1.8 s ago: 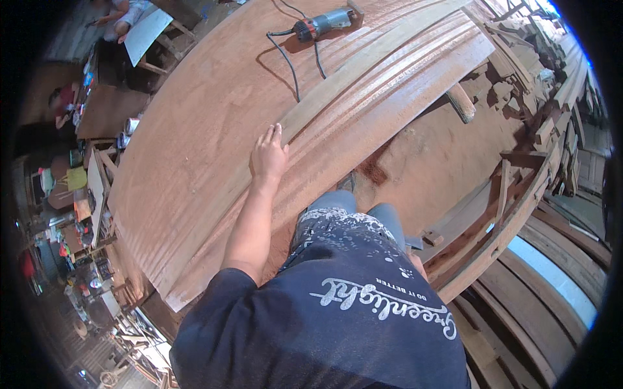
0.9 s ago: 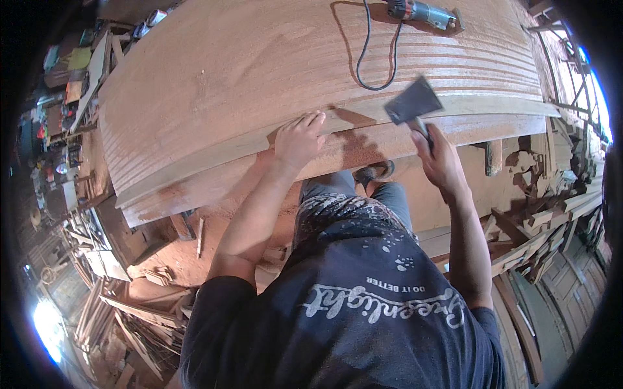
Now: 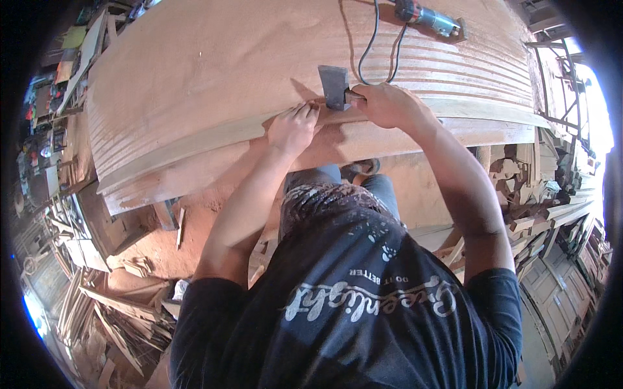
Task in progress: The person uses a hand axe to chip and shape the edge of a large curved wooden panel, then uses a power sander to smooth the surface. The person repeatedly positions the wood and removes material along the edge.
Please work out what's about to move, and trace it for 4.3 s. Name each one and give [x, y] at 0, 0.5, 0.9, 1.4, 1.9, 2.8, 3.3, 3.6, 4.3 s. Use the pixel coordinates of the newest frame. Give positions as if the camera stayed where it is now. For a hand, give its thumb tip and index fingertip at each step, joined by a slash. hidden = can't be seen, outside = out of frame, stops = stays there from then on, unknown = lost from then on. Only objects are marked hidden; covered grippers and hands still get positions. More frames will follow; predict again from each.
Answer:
hand axe: [343, 93] [390, 105] [474, 182] [498, 201] [527, 175] [539, 91] [528, 89] stops
long pale wooden strip: [329, 115] [342, 110] [442, 112] [489, 106] [468, 102] [468, 104] [449, 98] [419, 109] [370, 97]
left hand: [314, 122]/[315, 106] [311, 129]/[308, 104] [432, 131]/[431, 98] [518, 126]/[520, 110] [490, 110]/[491, 99] [497, 113]/[494, 104] [496, 112]/[492, 104] [503, 112]/[495, 101] [343, 106]/[312, 82]
right hand: [355, 100]/[358, 97] [390, 120]/[390, 113] [461, 194]/[459, 189] [489, 210]/[484, 213] [521, 185]/[518, 185] [539, 97]/[536, 96] [527, 96]/[525, 90] [515, 116]/[510, 104] [477, 120]/[482, 96]

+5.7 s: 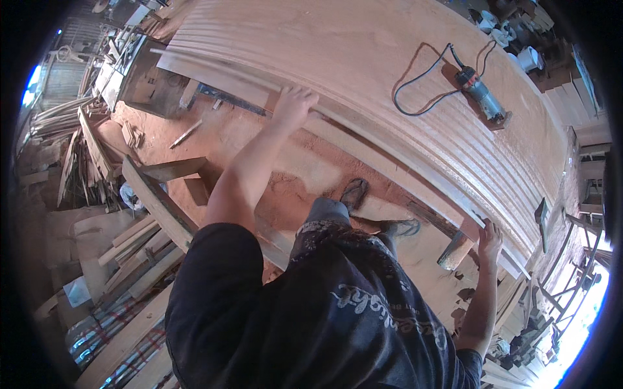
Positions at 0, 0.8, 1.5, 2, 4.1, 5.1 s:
long pale wooden strip: [368, 132] [352, 134] [375, 153] [376, 151] [389, 126] [411, 131]
left hand: [321, 115]/[314, 101] [335, 123]/[322, 94] [320, 140]/[332, 115] [314, 131]/[326, 113] [310, 104]/[313, 84] [313, 93]/[312, 76]
right hand: [480, 231]/[484, 221] [467, 235]/[486, 217] [456, 229]/[471, 211] [455, 223]/[467, 203] [471, 197]/[477, 173] [463, 193]/[482, 173]

